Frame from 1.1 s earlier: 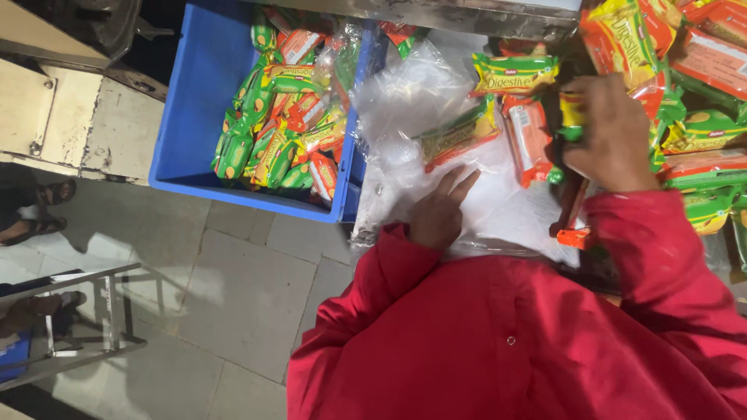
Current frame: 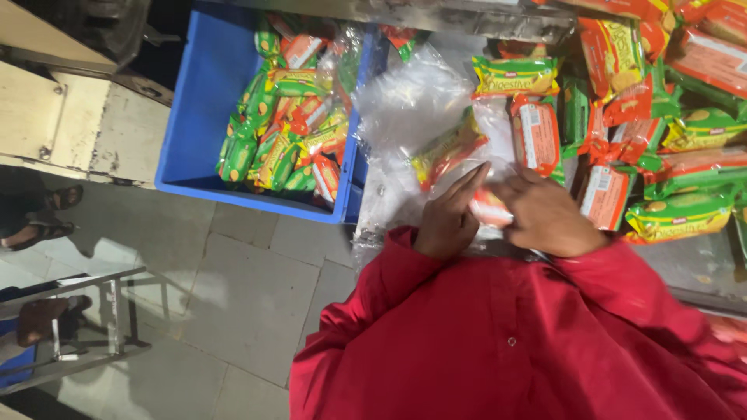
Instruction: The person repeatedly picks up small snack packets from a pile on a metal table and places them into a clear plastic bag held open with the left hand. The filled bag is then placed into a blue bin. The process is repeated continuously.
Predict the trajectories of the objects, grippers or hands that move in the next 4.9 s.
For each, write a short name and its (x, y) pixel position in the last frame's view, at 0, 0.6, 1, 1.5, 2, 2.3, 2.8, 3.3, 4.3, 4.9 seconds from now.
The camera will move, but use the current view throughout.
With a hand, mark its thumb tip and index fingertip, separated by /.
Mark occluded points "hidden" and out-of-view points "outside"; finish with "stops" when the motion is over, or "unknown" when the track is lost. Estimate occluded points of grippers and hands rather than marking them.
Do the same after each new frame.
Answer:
clear plastic bag: (455, 169) (468, 171) (464, 169) (461, 169) (451, 158) (451, 158) (637, 185) hidden hidden hidden
green and orange biscuit packet: (448, 150) (465, 145) (454, 135) (454, 135) (438, 123) (421, 128) (569, 143) hidden hidden hidden
green and orange biscuit packet: (495, 207) (481, 170) (469, 164) (469, 164) (453, 151) (442, 149) (638, 174) hidden hidden hidden
green and orange biscuit packet: hidden (584, 158) (558, 183) (510, 200) (469, 178) (467, 171) (692, 224) hidden hidden hidden
green and orange biscuit packet: (515, 77) (515, 77) (515, 77) (515, 77) (515, 77) (515, 77) (515, 77) (515, 77) (523, 75) (559, 69)
left hand: (472, 215)/(483, 162) (482, 228)/(513, 188) (460, 225)/(478, 191) (460, 220)/(464, 170) (486, 220)/(501, 212) (470, 226)/(481, 223) (493, 236)/(494, 234) (469, 188)/(466, 190) (478, 198)/(479, 209) (492, 216)/(486, 206)
right hand: (503, 224)/(495, 186) (487, 202)/(488, 196) (556, 208)/(549, 169) (496, 223)/(507, 191) (489, 211)/(484, 180) (474, 211)/(483, 177) (678, 204)/(691, 183) unknown

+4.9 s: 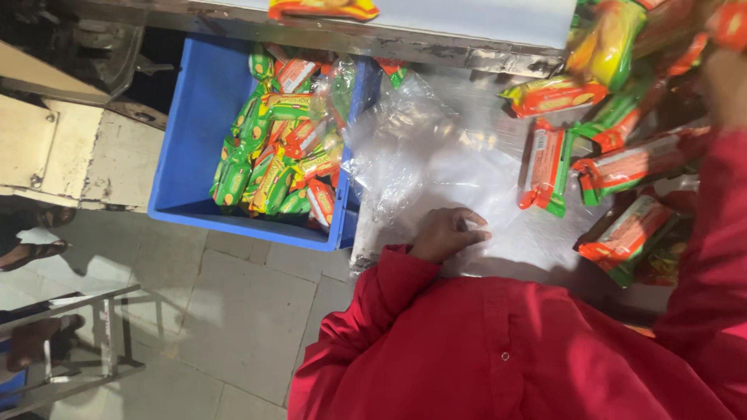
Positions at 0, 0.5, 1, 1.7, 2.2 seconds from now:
clear plastic bag: (449, 181) (449, 178) (460, 180) (470, 179) (470, 180)
green and orange biscuit packet: hidden (499, 227) (483, 182) (474, 154) (474, 154)
green and orange biscuit packet: (553, 94) (553, 94) (553, 94) (552, 90) (532, 229)
left hand: (487, 236)/(481, 226) (456, 225)/(459, 218) (495, 265)/(514, 248) (456, 227)/(463, 191) (465, 224)/(477, 182)

